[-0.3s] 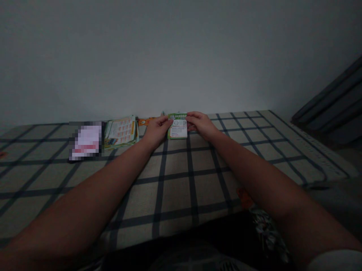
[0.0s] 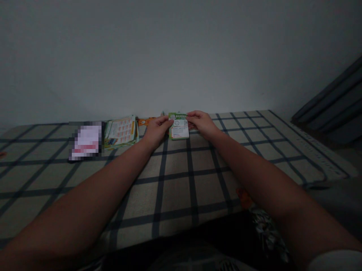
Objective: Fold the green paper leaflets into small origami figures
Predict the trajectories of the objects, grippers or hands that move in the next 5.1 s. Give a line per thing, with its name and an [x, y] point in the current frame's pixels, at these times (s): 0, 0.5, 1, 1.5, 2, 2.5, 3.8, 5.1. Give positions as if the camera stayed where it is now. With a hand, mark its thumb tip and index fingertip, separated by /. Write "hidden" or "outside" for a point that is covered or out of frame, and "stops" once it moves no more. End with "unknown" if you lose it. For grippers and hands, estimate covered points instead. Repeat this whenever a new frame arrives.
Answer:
green and white paper leaflet: [179, 126] [178, 122] [177, 119] [177, 116] [179, 117] [178, 115] [180, 115] [175, 112]

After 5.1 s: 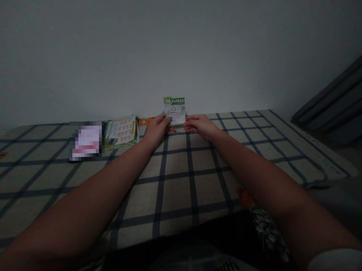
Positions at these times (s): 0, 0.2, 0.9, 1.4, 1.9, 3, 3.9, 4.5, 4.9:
green and white paper leaflet: [175, 112] [174, 114] [179, 120] [180, 123] [180, 124] [181, 125] [179, 120] [173, 118] [176, 118]
right hand: [185, 124]/[183, 121] [183, 122]/[182, 123] [187, 118]/[186, 118] [187, 118]/[187, 117] [187, 118]/[188, 116] [188, 115]/[188, 113] [189, 113]/[186, 105] [181, 124]/[179, 121] [181, 120]/[181, 121]

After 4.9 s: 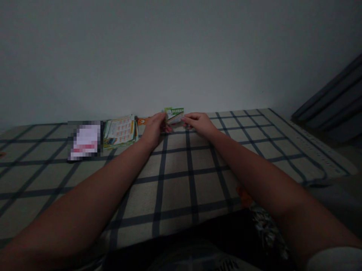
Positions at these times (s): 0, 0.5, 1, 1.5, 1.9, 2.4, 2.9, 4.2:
green and white paper leaflet: [175, 117] [178, 115] [177, 121] [180, 124] [180, 131] [180, 127] [179, 124] [181, 122]
left hand: [167, 112]/[169, 119] [179, 122]/[173, 120] [177, 123]/[174, 124] [179, 126]/[176, 127] [178, 123]/[177, 124] [178, 121]/[176, 122] [174, 119]/[173, 118] [176, 121]/[174, 120]
right hand: [181, 119]/[180, 120] [183, 117]/[184, 108] [182, 120]/[182, 119] [181, 117]/[182, 119] [179, 123]/[181, 126] [181, 120]/[181, 121] [181, 119]/[181, 119] [183, 118]/[184, 119]

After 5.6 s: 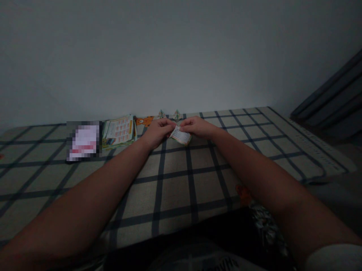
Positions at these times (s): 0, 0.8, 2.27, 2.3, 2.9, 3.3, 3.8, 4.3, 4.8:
green and white paper leaflet: [180, 135] [179, 133] [181, 120] [181, 120] [178, 118] [177, 117] [176, 125] [174, 123] [179, 129]
left hand: [177, 128]/[175, 129] [178, 123]/[176, 125] [178, 123]/[177, 129] [180, 125]/[178, 129] [176, 124]/[174, 128] [173, 123]/[171, 127] [172, 117]/[172, 124] [168, 119]/[170, 123] [177, 123]/[175, 125]
right hand: [179, 131]/[180, 132] [179, 128]/[181, 129] [183, 115]/[185, 117] [183, 114]/[185, 116] [181, 113]/[181, 114] [181, 117]/[181, 118] [178, 122]/[179, 124] [179, 122]/[179, 124] [180, 122]/[182, 125]

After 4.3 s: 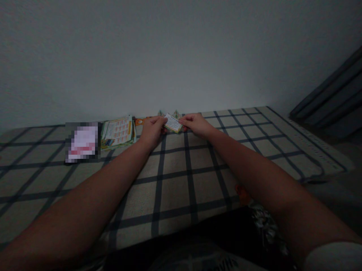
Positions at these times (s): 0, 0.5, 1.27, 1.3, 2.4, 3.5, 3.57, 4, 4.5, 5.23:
green and white paper leaflet: [173, 123] [178, 129] [179, 130] [179, 130] [179, 127] [179, 125] [179, 124] [179, 124] [179, 123] [177, 125]
left hand: [167, 119]/[169, 124] [176, 123]/[174, 125] [177, 125]/[176, 126] [177, 125]/[176, 126] [176, 121]/[175, 127] [177, 123]/[178, 121] stops
right hand: [178, 122]/[178, 125] [179, 122]/[181, 125] [178, 123]/[178, 124] [178, 123]/[178, 124] [178, 115]/[184, 123] [179, 117]/[181, 116] [180, 119]/[181, 113] [173, 135]/[177, 120] [176, 125]/[177, 120] [179, 119]/[180, 122]

